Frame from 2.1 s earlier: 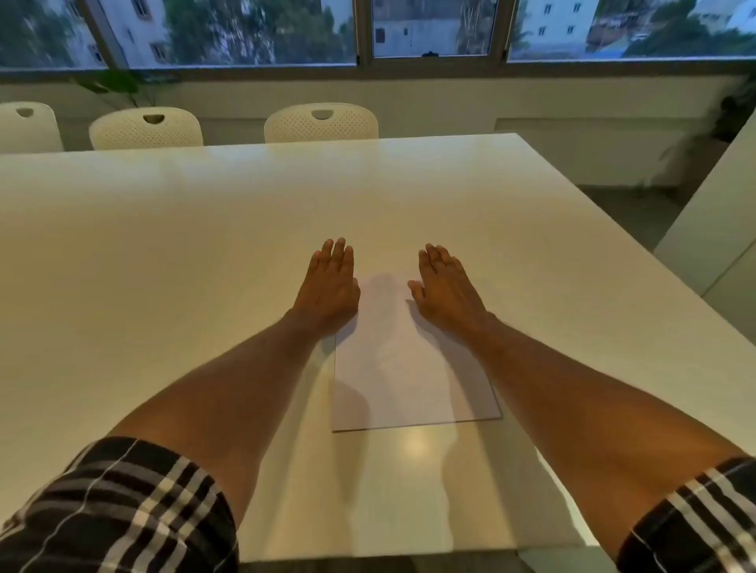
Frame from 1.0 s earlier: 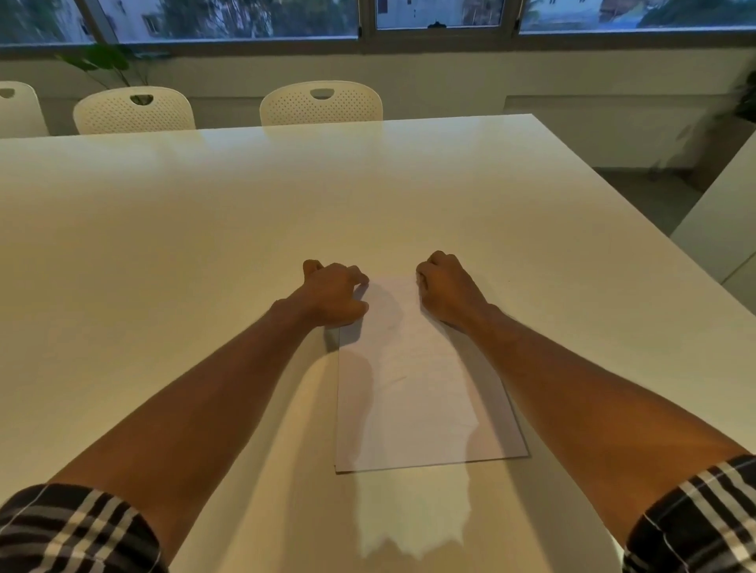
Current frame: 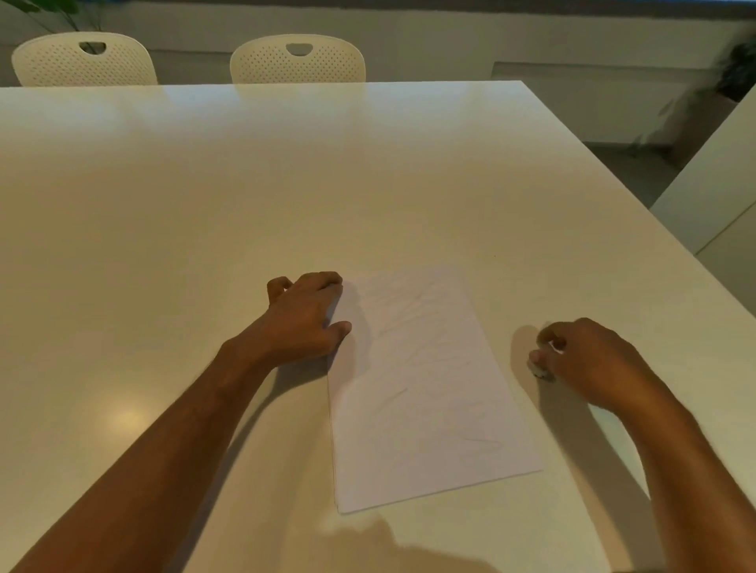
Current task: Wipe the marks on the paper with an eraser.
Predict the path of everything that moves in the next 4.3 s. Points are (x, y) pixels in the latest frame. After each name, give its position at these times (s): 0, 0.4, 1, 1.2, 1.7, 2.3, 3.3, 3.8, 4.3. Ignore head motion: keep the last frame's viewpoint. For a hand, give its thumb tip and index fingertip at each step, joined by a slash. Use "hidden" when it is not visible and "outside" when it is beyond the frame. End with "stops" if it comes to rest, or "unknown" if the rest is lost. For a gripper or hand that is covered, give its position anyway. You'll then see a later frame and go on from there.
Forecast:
small white eraser: (540, 370) (515, 336) (372, 275) (366, 281) (349, 295) (340, 290) (388, 280) (347, 301) (374, 272)
left hand: (346, 321)/(340, 286) (346, 322)/(338, 280) (347, 322)/(333, 279) stops
right hand: (535, 355)/(539, 352) (505, 342)/(505, 334) (378, 275)/(369, 279) (374, 281)/(370, 274) (352, 289)/(356, 296) (342, 292)/(347, 303) (396, 276)/(399, 289) (351, 305)/(356, 317) (381, 272)/(383, 283)

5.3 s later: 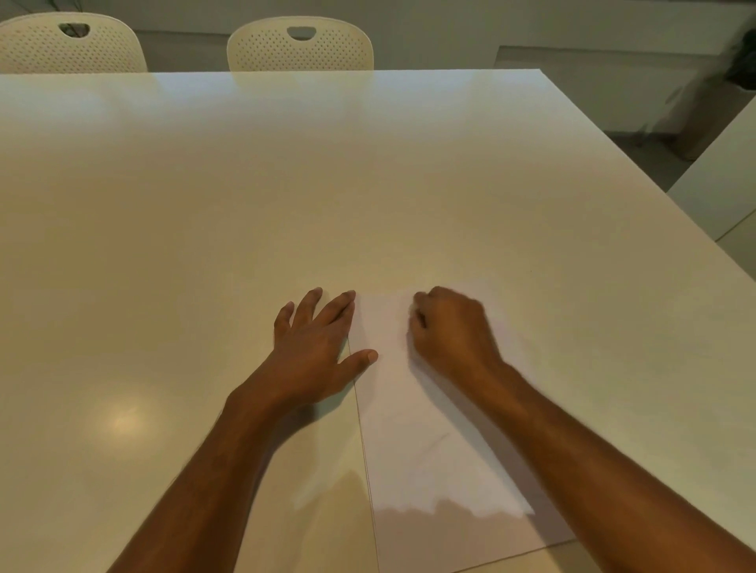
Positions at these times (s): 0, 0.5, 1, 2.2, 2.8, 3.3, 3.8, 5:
small white eraser: (413, 308) (439, 296) (437, 289) (454, 289) (421, 317) (440, 300) (410, 321) (464, 302)
left hand: (372, 350)/(355, 296) (384, 331)/(368, 287) (398, 336)/(377, 297) (399, 340)/(380, 299) (400, 339)/(387, 301) (400, 338)/(384, 300) (401, 339)/(386, 300) (400, 340)/(392, 302)
right hand: (421, 313)/(422, 324) (449, 296)/(442, 306) (444, 285)/(443, 297) (465, 289)/(466, 303) (428, 321)/(427, 330) (447, 302)/(448, 315) (418, 325)/(420, 337) (475, 302)/(476, 315)

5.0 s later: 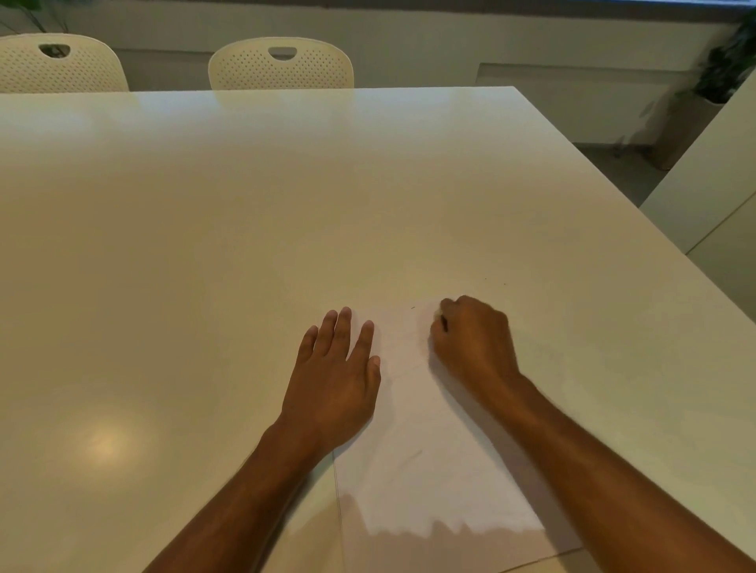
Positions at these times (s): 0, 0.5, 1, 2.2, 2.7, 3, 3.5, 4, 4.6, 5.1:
small white eraser: (437, 315) (412, 339) (400, 349) (422, 325) (436, 303) (431, 304) (426, 303) (414, 344) (415, 351) (458, 311)
left hand: (373, 356)/(367, 317) (374, 357)/(378, 318) (392, 353)/(385, 330) (404, 360)/(396, 323) (406, 360)/(397, 322) (405, 359)/(392, 316) (407, 356)/(385, 302) (405, 360)/(393, 320) stops
right hand: (448, 316)/(449, 329) (415, 340)/(407, 328) (405, 349)/(411, 368) (427, 329)/(431, 342) (441, 304)/(443, 315) (436, 304)/(439, 316) (435, 300)/(435, 312) (417, 347)/(425, 362) (420, 354)/(427, 368) (472, 310)/(476, 324)

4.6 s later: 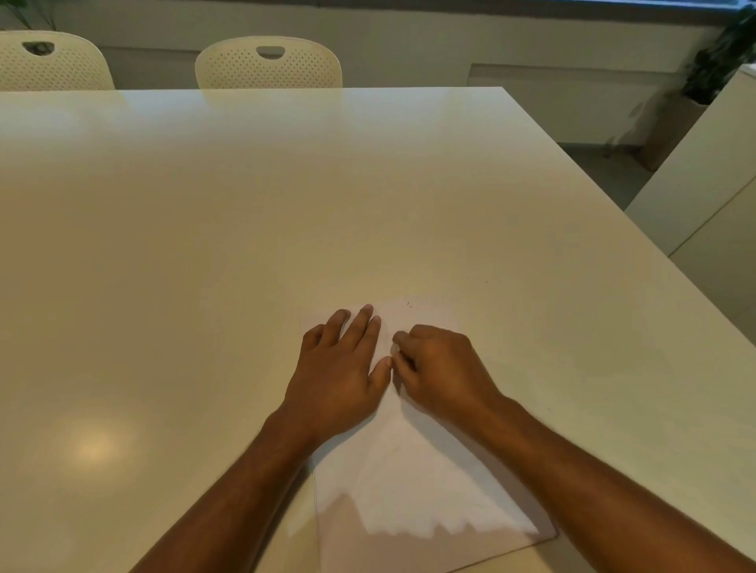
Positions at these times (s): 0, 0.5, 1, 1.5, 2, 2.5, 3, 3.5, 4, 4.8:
small white eraser: (395, 348) (438, 308) (395, 331) (417, 315) (393, 332) (351, 359) (382, 322) (339, 365) (352, 340) (361, 340)
left hand: (385, 357)/(374, 320) (383, 358)/(374, 319) (385, 357)/(375, 319) (384, 356)/(373, 316) (358, 366)/(346, 323) (341, 388)/(323, 321) (342, 388)/(321, 321) (342, 410)/(322, 322) (344, 408)/(319, 320) (344, 408)/(314, 319)
right hand: (399, 351)/(406, 365) (452, 307)/(456, 322) (402, 337)/(407, 351) (419, 312)/(420, 322) (397, 330)/(397, 342) (356, 359)/(362, 374) (390, 321)/(392, 328) (346, 368)/(355, 385) (355, 339)/(362, 355) (370, 339)/(377, 353)

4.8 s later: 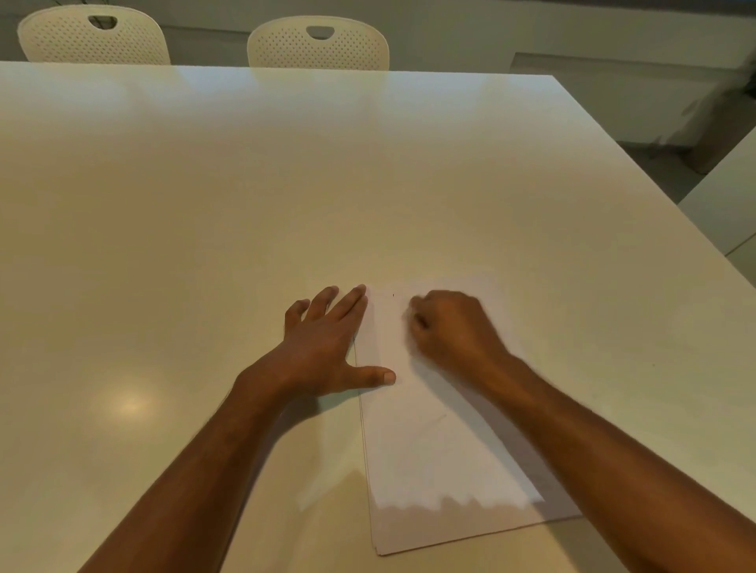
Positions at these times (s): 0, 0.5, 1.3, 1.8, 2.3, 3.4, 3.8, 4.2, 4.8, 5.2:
small white eraser: (410, 313) (402, 350) (418, 322) (394, 326) (386, 348) (436, 329) (452, 322) (432, 341) (444, 328) (401, 355)
left hand: (392, 375)/(363, 291) (392, 374)/(364, 291) (381, 395)/(366, 294) stops
right hand: (419, 312)/(424, 327) (410, 359)/(419, 375) (423, 321)/(428, 338) (398, 329)/(406, 345) (391, 351)/(399, 367) (444, 334)/(449, 351) (466, 322)/(473, 341) (439, 348)/(445, 363) (459, 330)/(461, 347) (407, 363)/(415, 379)

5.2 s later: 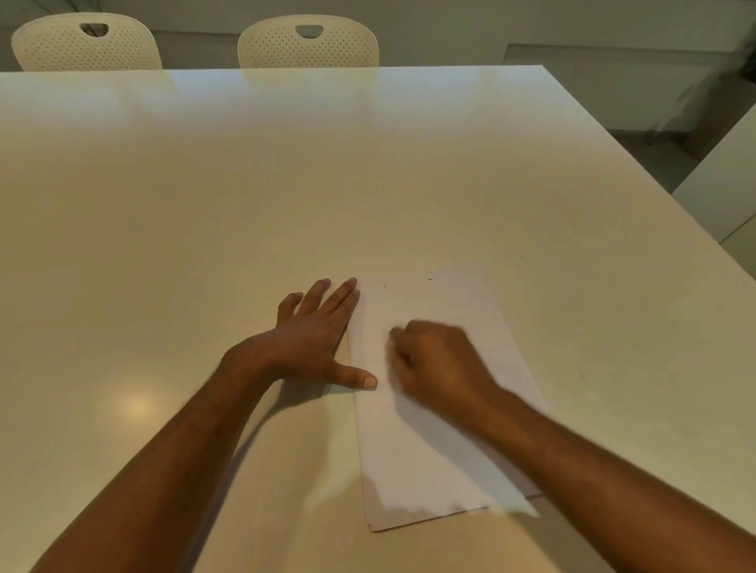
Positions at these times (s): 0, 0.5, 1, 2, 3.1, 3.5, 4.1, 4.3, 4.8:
small white eraser: (391, 343) (417, 334) (440, 321) (444, 327) (442, 321) (466, 299) (462, 321) (455, 327) (487, 308)
left hand: (374, 385)/(357, 289) (374, 384)/(357, 288) (374, 384)/(357, 287) (405, 319)/(412, 301) (409, 324)/(423, 292) stops
right hand: (398, 350)/(405, 365) (426, 339)/(435, 356) (454, 331)/(457, 339) (448, 323)/(447, 336) (447, 322)/(453, 335) (473, 298)/(480, 314) (468, 325)/(476, 342) (459, 334)/(468, 348) (500, 308)/(507, 325)

